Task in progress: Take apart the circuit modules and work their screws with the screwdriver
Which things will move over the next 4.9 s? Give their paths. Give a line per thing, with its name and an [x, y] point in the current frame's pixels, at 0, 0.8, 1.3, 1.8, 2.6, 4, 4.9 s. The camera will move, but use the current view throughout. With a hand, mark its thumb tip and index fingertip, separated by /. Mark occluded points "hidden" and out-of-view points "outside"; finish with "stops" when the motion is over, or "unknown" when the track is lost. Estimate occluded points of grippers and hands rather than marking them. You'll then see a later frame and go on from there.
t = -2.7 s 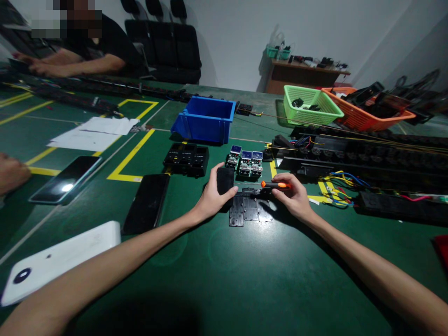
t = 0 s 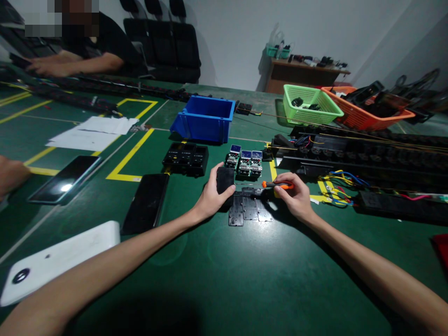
orange-handled screwdriver: [276, 185] [276, 184] [275, 185] [276, 185] [276, 184] [281, 183] [320, 180]
black module housing: [225, 180] [221, 178] [222, 184] [221, 184] [222, 185] [222, 184] [281, 188]
left hand: [234, 187]/[224, 163] [233, 186]/[221, 165] [226, 178]/[233, 169] [225, 176]/[231, 168] [226, 177]/[231, 168] [227, 176]/[234, 172] [296, 177]/[290, 177]
right hand: [276, 187]/[278, 183] [278, 186]/[280, 182] [277, 189]/[280, 185] [277, 188]/[280, 185] [277, 187]/[281, 186] [282, 184]/[286, 183] [320, 181]/[324, 180]

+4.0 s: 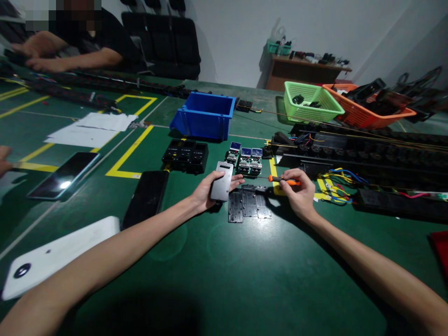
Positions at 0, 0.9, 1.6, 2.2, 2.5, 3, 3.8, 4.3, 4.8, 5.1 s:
orange-handled screwdriver: [281, 180] [319, 177] [287, 180] [269, 184] [268, 182] [274, 186] stops
black module housing: [222, 181] [281, 185] [227, 171] [222, 174] [222, 175] [229, 181] [230, 180] [229, 178] [220, 168] [227, 184]
left hand: [226, 173]/[234, 169] [295, 175]/[290, 175] [232, 165]/[230, 155] [228, 167]/[223, 154] [229, 167]/[223, 156] [238, 176]/[229, 163] [240, 177]/[231, 164] [241, 177]/[234, 161] [226, 172]/[225, 149] [234, 185]/[227, 162]
right hand: [281, 181]/[286, 181] [320, 179]/[324, 178] [288, 183]/[289, 179] [271, 188]/[269, 185] [269, 186]/[266, 182] [245, 201]/[238, 189] [249, 199]/[247, 192] [246, 201]/[242, 194] [272, 190]/[268, 185] [240, 218]/[245, 174]

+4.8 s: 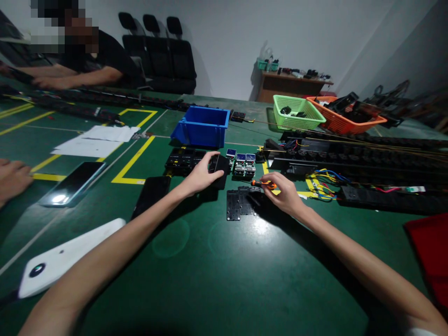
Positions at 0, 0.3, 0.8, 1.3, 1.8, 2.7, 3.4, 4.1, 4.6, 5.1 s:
black module housing: [218, 171] [226, 185] [227, 197] [227, 195] [176, 157] [177, 151] [182, 157] [181, 158] stops
black module housing: [197, 161] [197, 161] [197, 161] [197, 161] [197, 161] [197, 161] [222, 165] stops
black module housing: [184, 162] [184, 162] [184, 162] [184, 162] [184, 162] [184, 162] [211, 163] stops
black module housing: [172, 161] [172, 161] [172, 161] [172, 161] [172, 161] [172, 161] [201, 162] stops
left hand: [224, 174]/[222, 154] [230, 184]/[224, 165] [231, 206]/[223, 176] [232, 204]/[225, 175] [184, 165]/[175, 140] [183, 153]/[177, 144] [197, 152]/[190, 145] [189, 155]/[185, 148] [184, 149]/[189, 149] [179, 149]/[183, 152]
right hand: [264, 188]/[260, 183] [237, 213]/[240, 175] [223, 220]/[231, 180] [223, 219]/[232, 178] [274, 201]/[275, 185] [289, 200]/[287, 193] stops

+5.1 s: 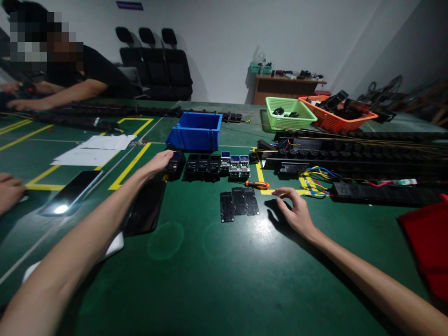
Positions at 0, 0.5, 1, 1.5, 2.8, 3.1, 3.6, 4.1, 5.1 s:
black module housing: [214, 167] [214, 167] [214, 167] [214, 167] [216, 167] [215, 156] [205, 196] [204, 201] [213, 204]
circuit module with blue display: [225, 163] [225, 163] [225, 163] [225, 163] [226, 162] [224, 152] [215, 192] [213, 198] [222, 201]
left hand: [173, 154]/[178, 156] [174, 153]/[176, 159] [179, 152]/[180, 159] [199, 178]/[200, 153] [226, 175]/[230, 152] [224, 168]/[229, 139] [213, 210]/[221, 178] [213, 215]/[219, 182] [226, 218]/[226, 182]
right hand: [279, 199]/[276, 193] [278, 199]/[275, 193] [280, 200]/[276, 195] [279, 199]/[276, 194] [279, 198]/[275, 194] [279, 198]/[276, 194] [278, 198]/[275, 195] [276, 201]/[273, 196] [252, 206]/[246, 193]

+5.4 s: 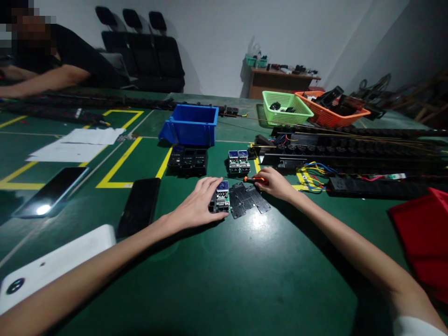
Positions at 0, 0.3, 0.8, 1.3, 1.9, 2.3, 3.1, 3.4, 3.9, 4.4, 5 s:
black module housing: [212, 201] [215, 199] [216, 192] [213, 186] [219, 183] stops
circuit module with blue display: [223, 197] [226, 195] [227, 188] [226, 184] [231, 182] stops
flat black cover plate: [237, 203] [237, 203] [237, 203] [242, 202] [245, 196] hidden hidden hidden hidden hidden hidden
left hand: [227, 215]/[225, 179] [230, 214]/[232, 179] [231, 207]/[232, 173] [225, 203]/[214, 170] [230, 199]/[219, 167] [230, 198]/[222, 166] [228, 198]/[219, 166] stops
right hand: [257, 183]/[253, 179] [260, 188]/[257, 185] [262, 185]/[258, 181] [250, 198]/[244, 187] [246, 209]/[245, 186] [234, 200]/[235, 169] stops

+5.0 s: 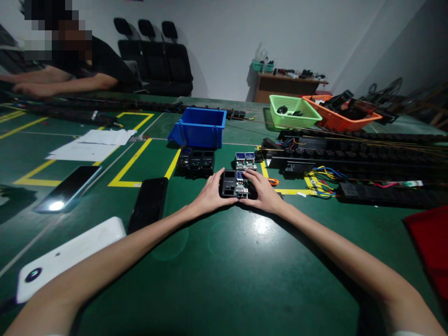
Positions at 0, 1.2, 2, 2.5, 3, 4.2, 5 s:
black module housing: [229, 184] [226, 182] [221, 183] [218, 187] stops
circuit module with blue display: [242, 185] [242, 182] [238, 189] [234, 190] stops
left hand: [236, 201]/[226, 169] [235, 199]/[224, 166] [228, 194]/[215, 168] [223, 185]/[225, 175] [222, 185]/[225, 175] [224, 184]/[226, 173] [227, 186]/[228, 175]
right hand: [241, 202]/[242, 173] [243, 200]/[244, 170] [234, 202]/[237, 177] [233, 204]/[235, 176] [231, 205]/[236, 175] [230, 205]/[229, 177] [230, 206]/[234, 176]

